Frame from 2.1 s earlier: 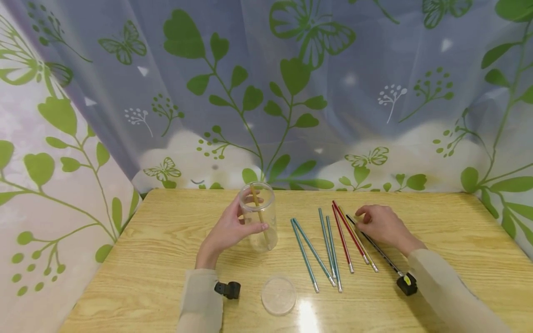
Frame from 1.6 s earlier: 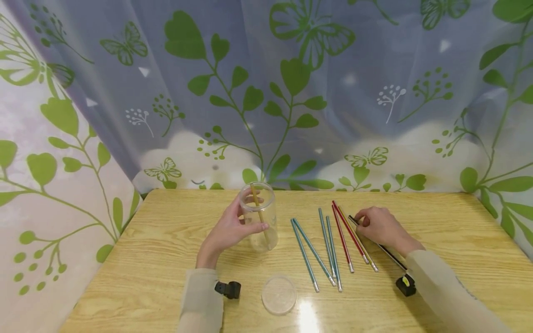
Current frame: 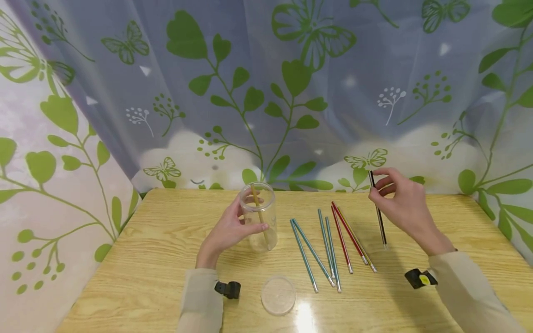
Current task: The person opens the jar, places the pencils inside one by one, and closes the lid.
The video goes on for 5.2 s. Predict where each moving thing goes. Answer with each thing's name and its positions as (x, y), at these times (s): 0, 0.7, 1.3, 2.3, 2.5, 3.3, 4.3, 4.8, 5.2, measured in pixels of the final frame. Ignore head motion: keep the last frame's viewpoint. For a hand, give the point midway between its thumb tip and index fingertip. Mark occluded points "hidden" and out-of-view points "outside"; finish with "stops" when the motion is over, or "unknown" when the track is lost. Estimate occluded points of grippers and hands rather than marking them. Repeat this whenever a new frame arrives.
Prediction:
black pencil: (378, 209) (362, 181) (341, 165) (302, 153) (296, 156) (274, 185) (263, 217) stops
right hand: (367, 181) (365, 152) (352, 138) (320, 127) (313, 129) (282, 159) (267, 190) (265, 197) (264, 200)

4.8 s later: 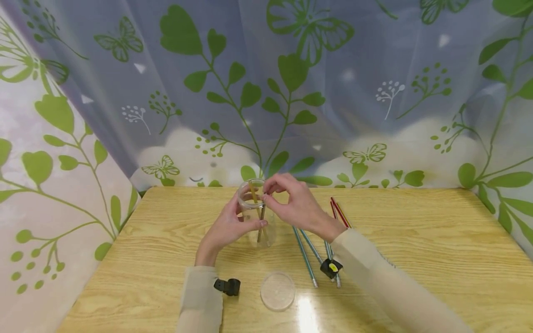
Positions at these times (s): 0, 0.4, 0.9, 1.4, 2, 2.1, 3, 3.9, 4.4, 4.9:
yellow pencil: (357, 238) (357, 238) (357, 238) (357, 238) (357, 238) (357, 238) (358, 238) (365, 236) (372, 234) (375, 233)
right hand: (263, 195) (262, 197) (265, 193) (284, 186) (316, 192) (321, 193) (341, 208) (347, 208) (352, 201) (359, 197)

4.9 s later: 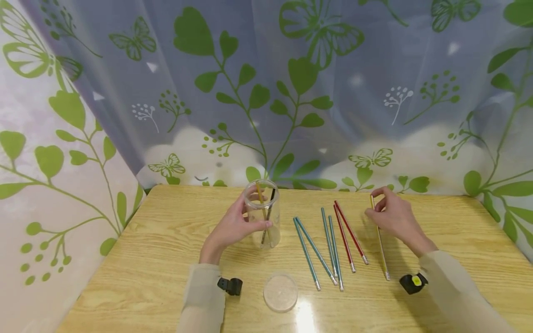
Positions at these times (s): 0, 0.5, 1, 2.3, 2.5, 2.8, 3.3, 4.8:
yellow pencil: (380, 237) (384, 235) (381, 226) (354, 188) (347, 182) (338, 172) (317, 165) (273, 197)
right hand: (364, 201) (373, 197) (382, 190) (376, 167) (372, 162) (365, 151) (343, 144) (284, 174)

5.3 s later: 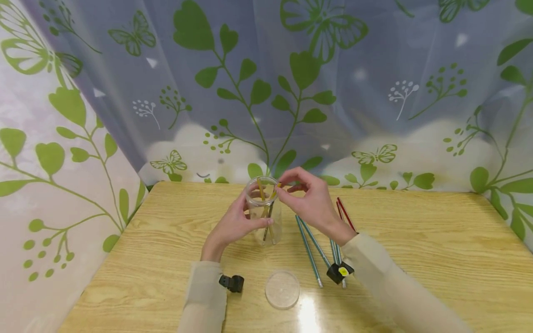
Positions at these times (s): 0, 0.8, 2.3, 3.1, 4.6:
right hand: (277, 185) (271, 195) (310, 192) (337, 208) (347, 194)

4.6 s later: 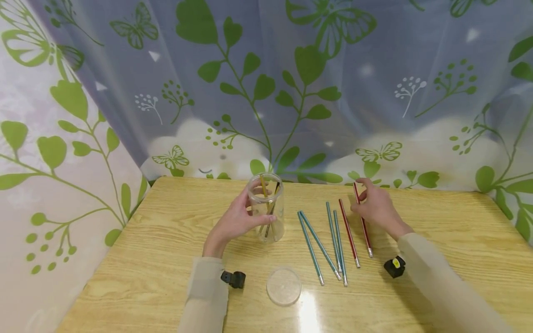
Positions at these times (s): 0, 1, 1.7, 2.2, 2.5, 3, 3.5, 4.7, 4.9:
red pencil: (363, 220) (367, 190) (356, 176) (348, 163) (332, 160) (308, 167) (290, 177) (274, 204) (274, 206)
right hand: (350, 191) (373, 167) (378, 158) (378, 146) (362, 142) (332, 146) (309, 154) (283, 180) (281, 183)

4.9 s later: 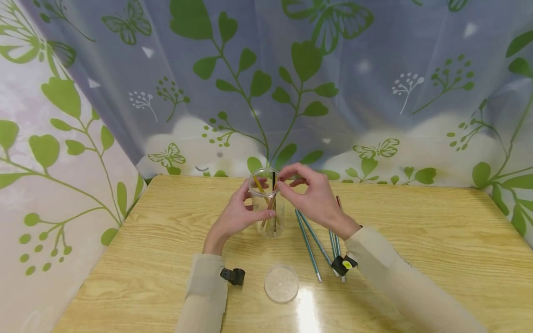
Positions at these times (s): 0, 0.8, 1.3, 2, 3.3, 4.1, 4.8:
red pencil: (340, 203) (340, 203) (340, 203) (340, 203) (340, 203) (347, 230) (353, 225)
right hand: (278, 181) (275, 188) (274, 189) (273, 190) (326, 192) (335, 202) (343, 192)

